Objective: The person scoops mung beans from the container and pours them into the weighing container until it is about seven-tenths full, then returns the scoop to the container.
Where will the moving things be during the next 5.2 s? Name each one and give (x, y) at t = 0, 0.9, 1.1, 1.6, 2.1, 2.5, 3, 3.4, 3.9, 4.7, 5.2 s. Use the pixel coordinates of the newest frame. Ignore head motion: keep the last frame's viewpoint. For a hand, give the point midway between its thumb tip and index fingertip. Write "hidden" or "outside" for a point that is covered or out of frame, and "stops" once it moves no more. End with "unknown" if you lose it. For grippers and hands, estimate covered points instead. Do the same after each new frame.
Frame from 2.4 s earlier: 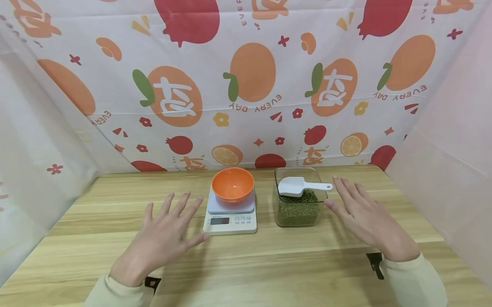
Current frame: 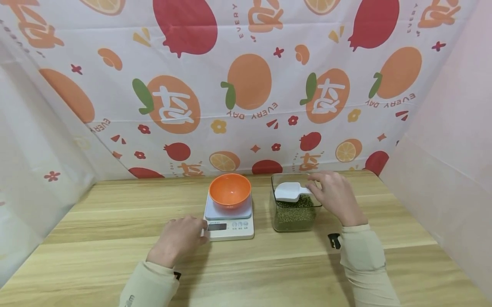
white plastic scoop: (292, 192) (292, 192) (291, 191) (291, 192) (293, 188) (294, 188) (296, 189) (297, 190) (301, 190) (303, 192) (303, 195)
right hand: (295, 183) (289, 190) (288, 193) (287, 192) (290, 190) (292, 189) (294, 188) (296, 188) stops

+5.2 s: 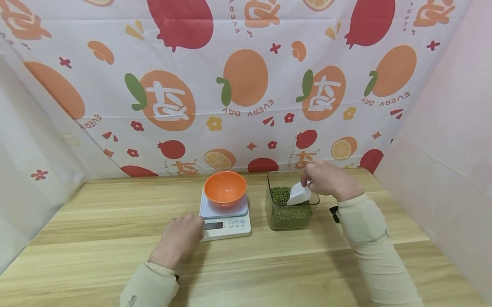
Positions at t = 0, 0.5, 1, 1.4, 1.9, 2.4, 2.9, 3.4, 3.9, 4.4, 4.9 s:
white plastic scoop: (300, 194) (298, 195) (296, 196) (294, 198) (292, 199) (289, 200) (288, 201) (286, 202) stops
right hand: (296, 185) (291, 187) (288, 189) (287, 191) (284, 189) (283, 189) (279, 189) (278, 190) (281, 197) stops

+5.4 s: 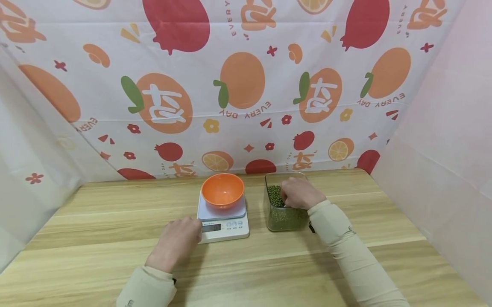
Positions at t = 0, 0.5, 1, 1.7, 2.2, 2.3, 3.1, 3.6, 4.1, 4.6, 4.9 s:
white plastic scoop: (281, 204) (281, 204) (280, 202) (280, 199) (280, 197) (280, 196) (283, 190) (284, 190) (285, 188) (288, 183) (289, 181)
right hand: (279, 201) (276, 202) (276, 202) (279, 198) (280, 197) (280, 196) (285, 195) (284, 195) (284, 196) (288, 193) (289, 193)

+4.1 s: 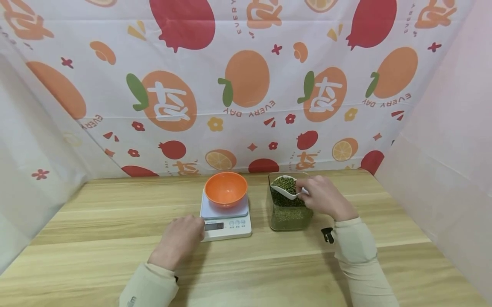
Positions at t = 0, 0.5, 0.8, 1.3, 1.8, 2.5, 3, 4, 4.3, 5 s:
white plastic scoop: (288, 188) (291, 182) (292, 180) (292, 181) (292, 181) (290, 177) (282, 176) (270, 173) (266, 173) (257, 174)
right hand: (288, 195) (292, 193) (293, 192) (292, 193) (291, 193) (290, 189) (282, 186) (270, 183) (265, 181) (257, 182)

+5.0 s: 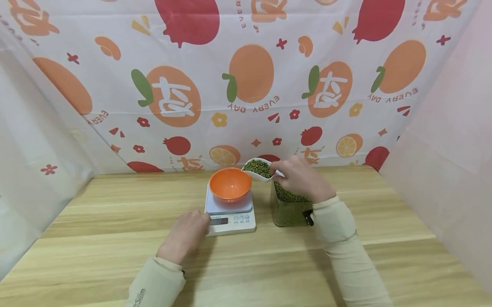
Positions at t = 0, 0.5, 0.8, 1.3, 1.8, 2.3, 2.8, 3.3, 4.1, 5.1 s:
white plastic scoop: (261, 170) (253, 172) (250, 174) (249, 176) (248, 177) (249, 173) (249, 168) (249, 163) (247, 163) (254, 163)
right hand: (261, 178) (251, 180) (249, 180) (247, 182) (246, 179) (250, 174) (253, 166) (253, 160) (247, 159) (259, 162)

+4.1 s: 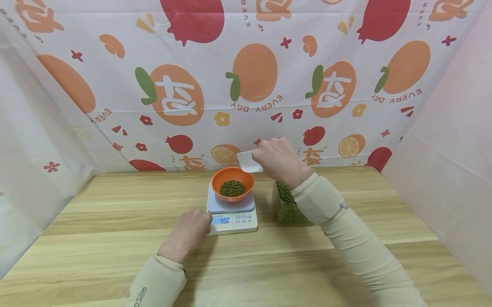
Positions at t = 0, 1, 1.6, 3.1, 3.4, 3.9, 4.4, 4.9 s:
white plastic scoop: (251, 162) (257, 163) (262, 160) (280, 159) (282, 160) (288, 166) (292, 168) (297, 177)
right hand: (251, 159) (263, 162) (265, 162) (278, 166) (281, 167) (288, 171) (293, 173) (297, 181)

